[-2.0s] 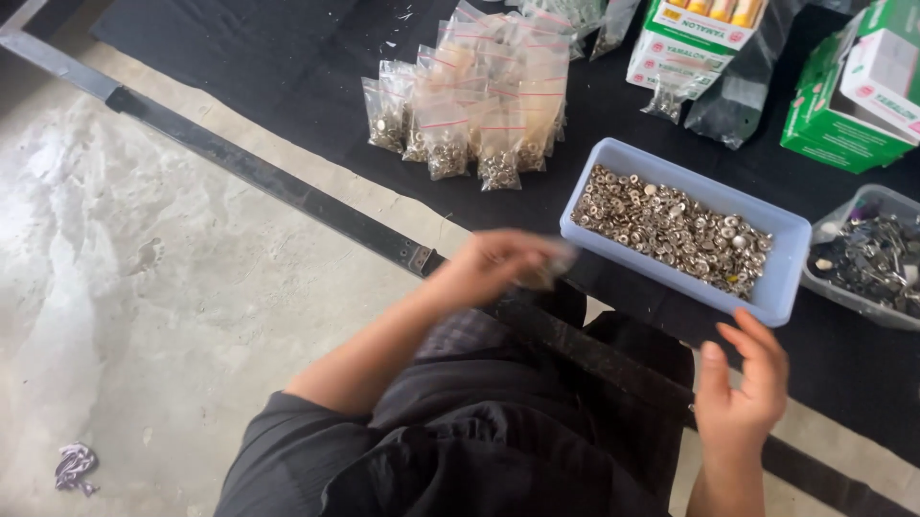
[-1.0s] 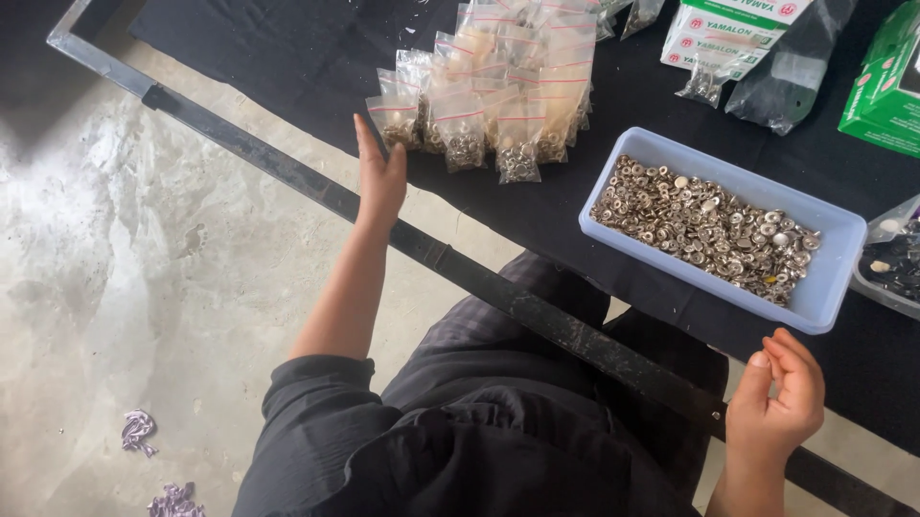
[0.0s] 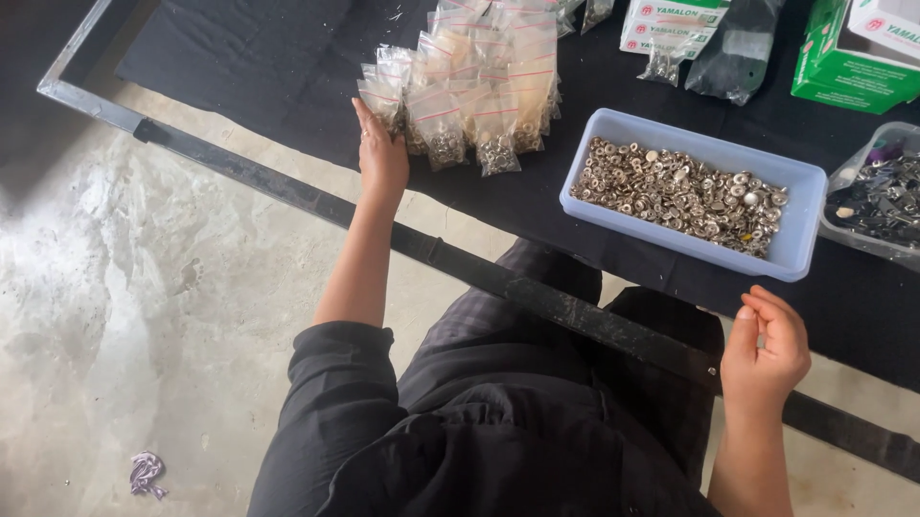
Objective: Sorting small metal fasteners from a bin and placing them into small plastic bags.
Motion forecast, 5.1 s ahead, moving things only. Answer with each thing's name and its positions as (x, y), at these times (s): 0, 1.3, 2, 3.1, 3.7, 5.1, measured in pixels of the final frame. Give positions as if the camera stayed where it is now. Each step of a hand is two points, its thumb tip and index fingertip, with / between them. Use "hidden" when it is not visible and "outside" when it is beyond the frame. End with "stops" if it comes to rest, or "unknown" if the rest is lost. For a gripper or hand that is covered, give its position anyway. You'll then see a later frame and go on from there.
small clear zip bag: (625, 112) hidden hidden (698, 297) (669, 338) (593, 317)
left hand: (396, 138)/(354, 102) (524, 234)/(507, 178) (577, 263)/(579, 199) (695, 310)/(690, 302) (668, 346)/(666, 332) (592, 327)/(623, 308)
right hand: (752, 308)/(747, 299) outside outside (798, 352)/(801, 339) (680, 352)/(677, 337) (658, 198)/(644, 192)

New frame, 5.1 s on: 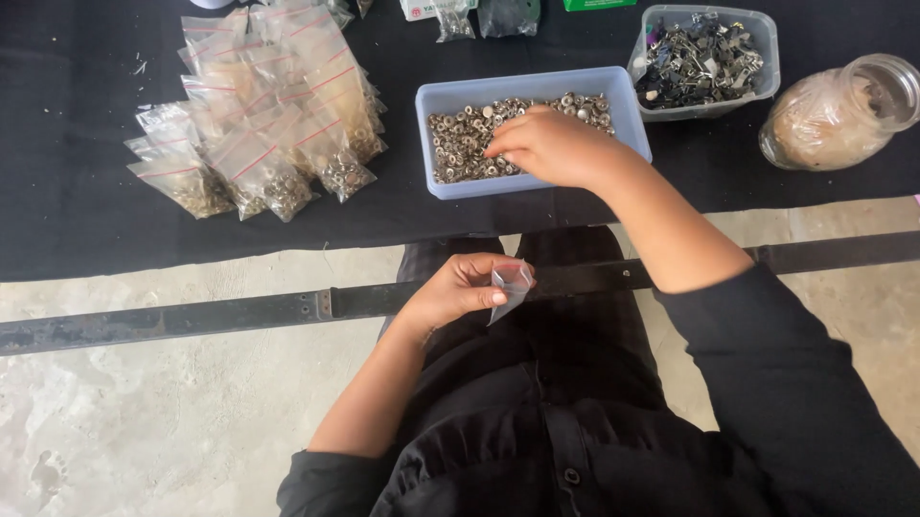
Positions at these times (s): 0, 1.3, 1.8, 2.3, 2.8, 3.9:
small clear zip bag: (509, 289) (495, 87) (513, 111) stops
handful of small metal fasteners: hidden hidden (578, 122) (582, 112) (561, 84) (542, 82)
left hand: (513, 299)/(529, 266) (513, 106)/(494, 68) (533, 135)/(513, 95) (537, 138)/(515, 96) (534, 131)/(508, 98) (532, 133)/(508, 102)
right hand: (506, 154)/(491, 153) (558, 146)/(545, 136) (574, 112)/(571, 98) (574, 117)/(568, 98) (550, 96)/(541, 85) (534, 99)/(525, 87)

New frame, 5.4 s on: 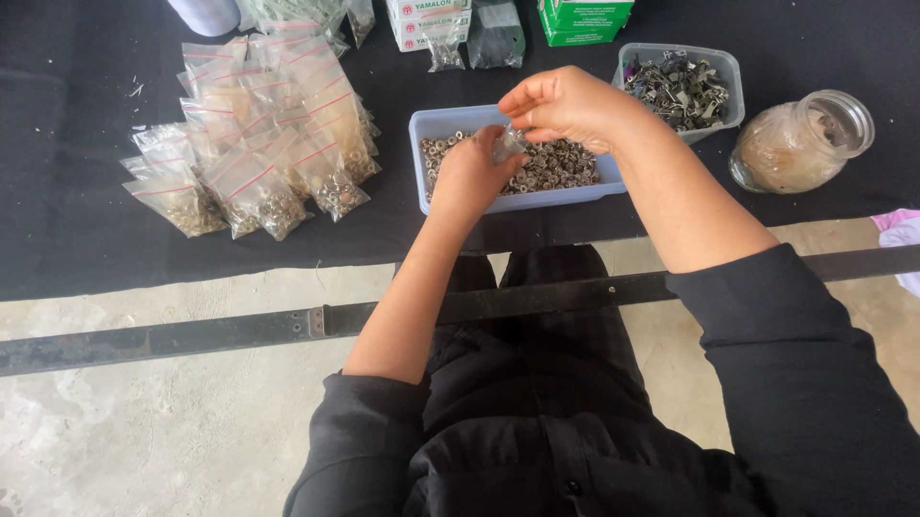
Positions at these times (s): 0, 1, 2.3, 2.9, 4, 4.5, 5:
handful of small metal fasteners: hidden hidden (562, 141) (551, 131) (524, 123) hidden hidden
right hand: (523, 121)/(502, 109) (557, 169)/(550, 163) (563, 141)/(557, 133) (552, 132)/(542, 121) (533, 122)/(519, 116) (548, 119)/(510, 123) (552, 123)/(533, 116)

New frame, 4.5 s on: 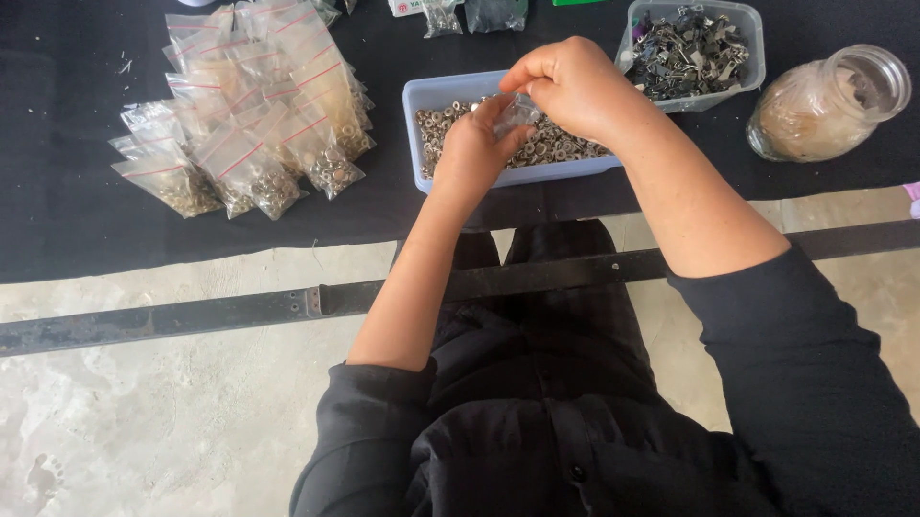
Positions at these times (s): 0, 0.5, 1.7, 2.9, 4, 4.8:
handful of small metal fasteners: hidden hidden (573, 106) (534, 100) (528, 103) hidden
right hand: (545, 87)/(505, 93) (551, 91)/(531, 84) (581, 96)/(569, 82) (531, 99)/(515, 100) (532, 100)/(512, 105) (527, 101)/(492, 107)

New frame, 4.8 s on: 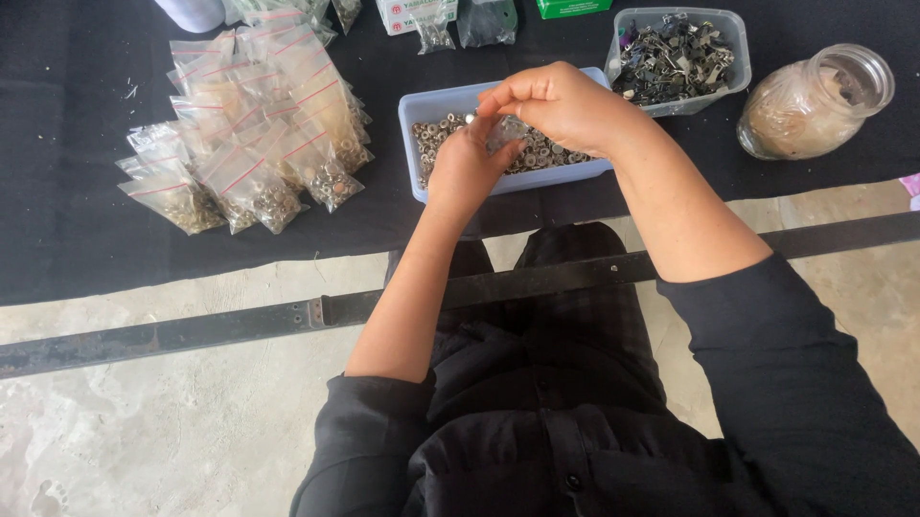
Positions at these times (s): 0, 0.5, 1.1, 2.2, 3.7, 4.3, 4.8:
small clear zip bag: (503, 132) (503, 125) (539, 206) (587, 315) (360, 139) (360, 147) (360, 147)
left hand: (519, 144)/(497, 120) (512, 133)/(501, 111) (517, 173)/(513, 131) (586, 358)/(602, 337) (341, 122)/(354, 117) (409, 182)/(376, 136) (473, 267)/(437, 219)
right hand: (516, 108)/(482, 116) (548, 93)/(514, 79) (555, 183)/(546, 168) (615, 315)/(607, 294) (578, 291)/(567, 287) (601, 266)/(599, 256) (852, 76)/(849, 65)

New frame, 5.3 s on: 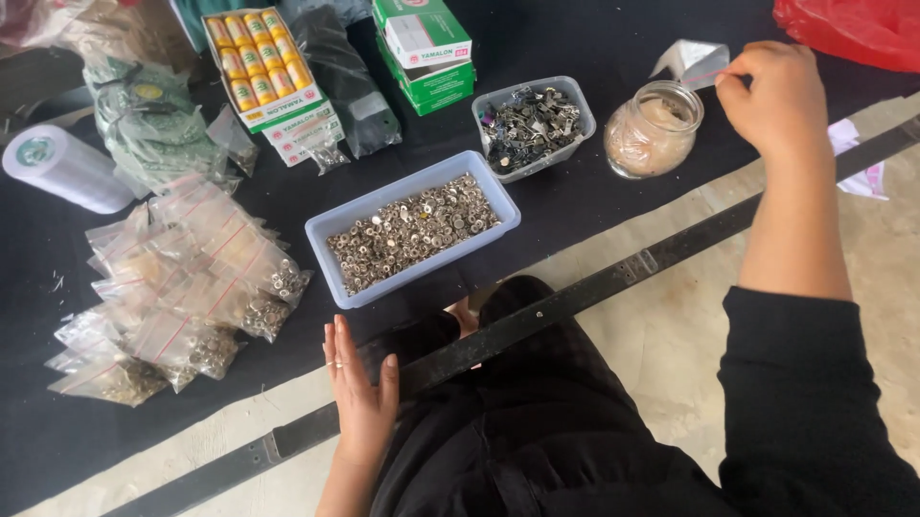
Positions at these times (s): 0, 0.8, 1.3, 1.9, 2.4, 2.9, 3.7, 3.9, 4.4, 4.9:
small clear zip bag: (691, 63) (460, 315) (462, 351) (457, 367) (455, 389) (450, 398) (415, 374) (418, 375) (355, 255) (382, 217)
left hand: (388, 359)/(342, 327) (445, 323)/(442, 321) (454, 351)/(454, 343) (471, 364)/(462, 350) (480, 410)/(466, 350) (472, 432)/(480, 385) (419, 392)/(427, 355) (421, 393)/(429, 355) (375, 276)/(359, 240) (410, 231)/(381, 201)
right hand: (730, 76)/(728, 77) (492, 343)/(477, 306) (485, 337)/(474, 316) (470, 376)/(457, 362) (469, 414)/(462, 400) (470, 427)/(467, 421) (424, 223)/(415, 234) (431, 234)/(431, 241) (435, 262)/(427, 240) (437, 228)/(430, 216)

